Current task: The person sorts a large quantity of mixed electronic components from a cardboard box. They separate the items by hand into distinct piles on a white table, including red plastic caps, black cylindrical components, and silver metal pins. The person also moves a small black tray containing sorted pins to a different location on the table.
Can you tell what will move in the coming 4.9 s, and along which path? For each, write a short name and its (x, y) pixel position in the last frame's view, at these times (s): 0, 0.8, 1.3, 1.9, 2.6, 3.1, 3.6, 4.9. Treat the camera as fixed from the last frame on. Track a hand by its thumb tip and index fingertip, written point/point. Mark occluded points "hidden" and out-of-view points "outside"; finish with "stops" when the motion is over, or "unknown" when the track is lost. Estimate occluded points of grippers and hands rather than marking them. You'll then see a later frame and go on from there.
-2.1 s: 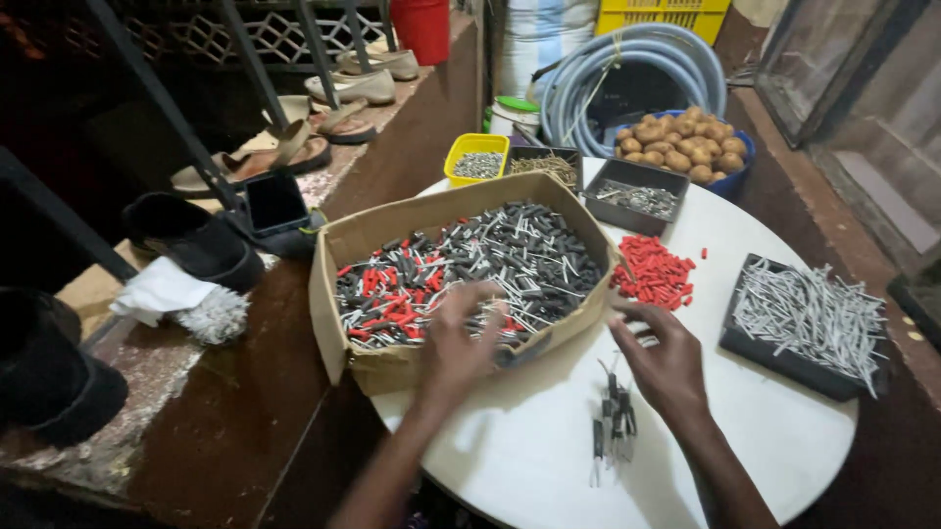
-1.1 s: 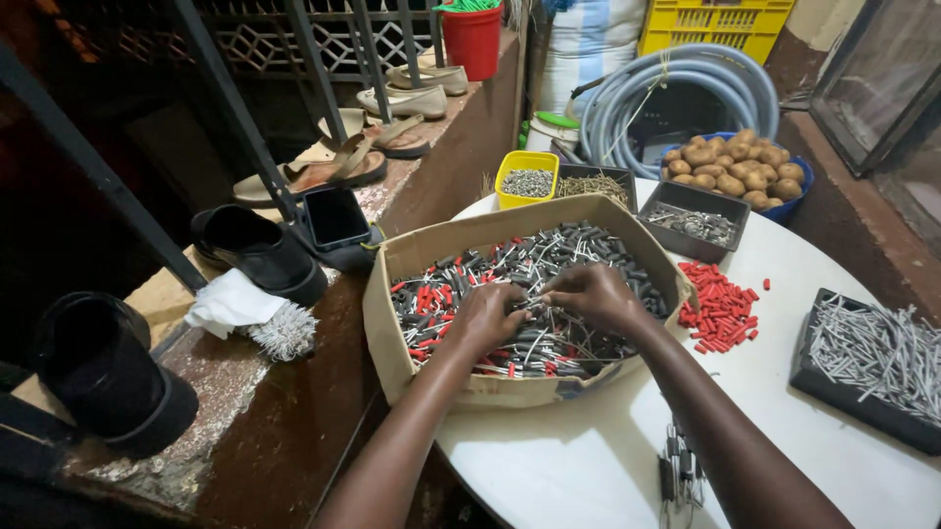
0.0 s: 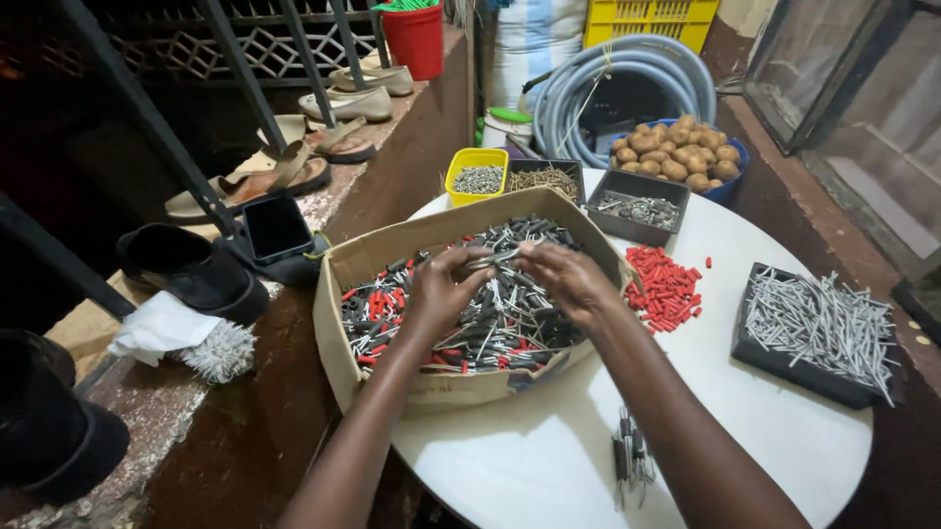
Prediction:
black cylindrical component with wire leads: (503, 257) (689, 444) (675, 429) (675, 429) (675, 429) (675, 429) (675, 429) hidden
black cylindrical component with wire leads: hidden hidden hidden hidden (422, 285) (517, 352) (612, 420) (616, 423)
black cylindrical component with wire leads: hidden hidden hidden hidden hidden (612, 297) (696, 425) hidden
left hand: (496, 276)/(491, 264) (441, 321)/(436, 297) (404, 312)/(408, 286) (436, 302)/(436, 274) (429, 294)/(425, 281) (526, 328)/(531, 330) (625, 425)/(610, 413) (445, 312)/(440, 300)
right hand: (525, 251)/(526, 248) (682, 450)/(682, 444) (646, 357)/(650, 348) (500, 286)/(503, 282) (477, 323)/(472, 316) (632, 309)/(635, 298) (714, 444)/(716, 437) (530, 271)/(531, 270)

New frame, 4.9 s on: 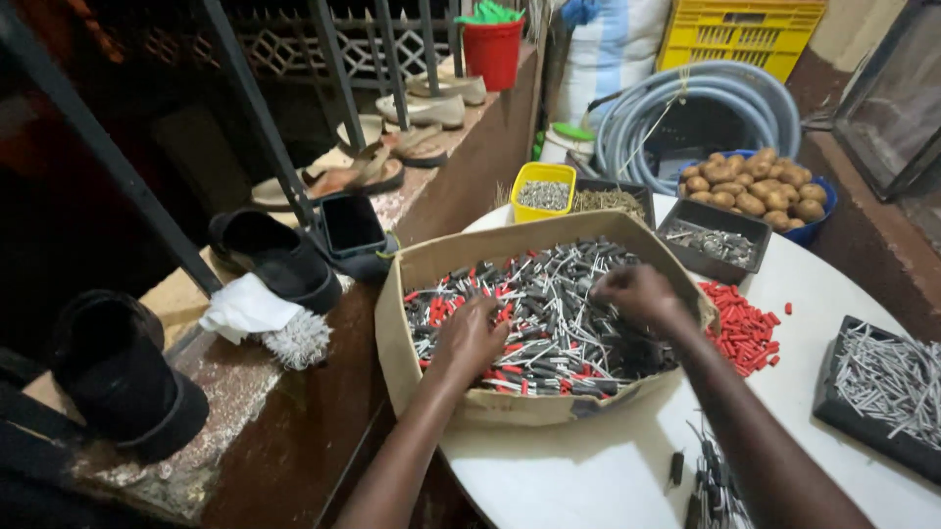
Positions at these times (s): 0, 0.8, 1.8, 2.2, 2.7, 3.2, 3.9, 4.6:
left hand: (503, 325)/(499, 312) (475, 300)/(480, 296) (434, 283)/(446, 280) (438, 282)/(448, 277) (441, 282)/(446, 279) (442, 281)/(445, 268) stops
right hand: (594, 293)/(594, 293) (751, 477)/(762, 487) (457, 317)/(460, 306) (466, 295)/(479, 291) (457, 286)/(476, 287) (453, 293)/(468, 289) (585, 249)/(592, 248) (600, 242)/(602, 244)

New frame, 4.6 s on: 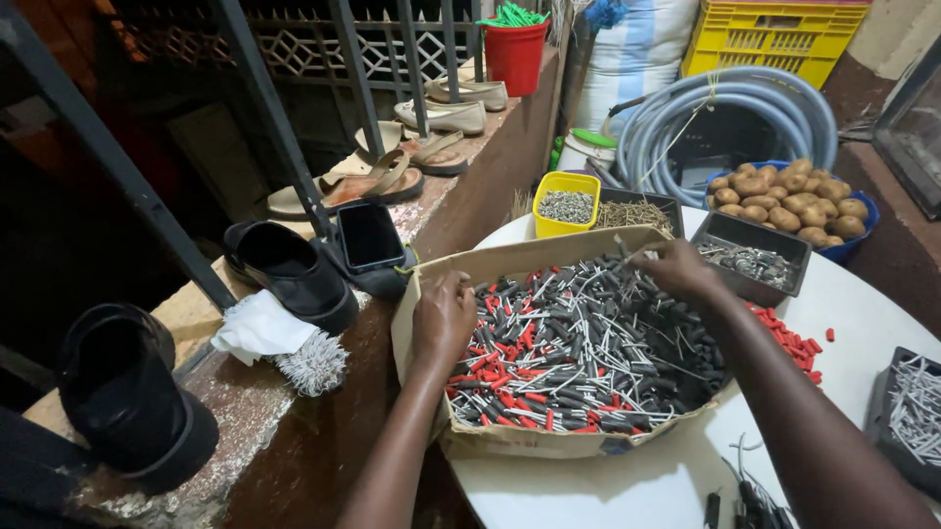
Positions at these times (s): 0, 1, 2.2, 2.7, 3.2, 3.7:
handful of black wired components: (644, 256) (768, 380) outside outside outside outside
left hand: (465, 294)/(467, 284) (542, 339)/(546, 327) (682, 510)/(679, 515) (613, 518)/(613, 510) outside outside
right hand: (629, 262)/(631, 263) (742, 355)/(745, 386) (782, 525)/(775, 517) outside (712, 509)/(698, 496) (713, 507)/(706, 491)

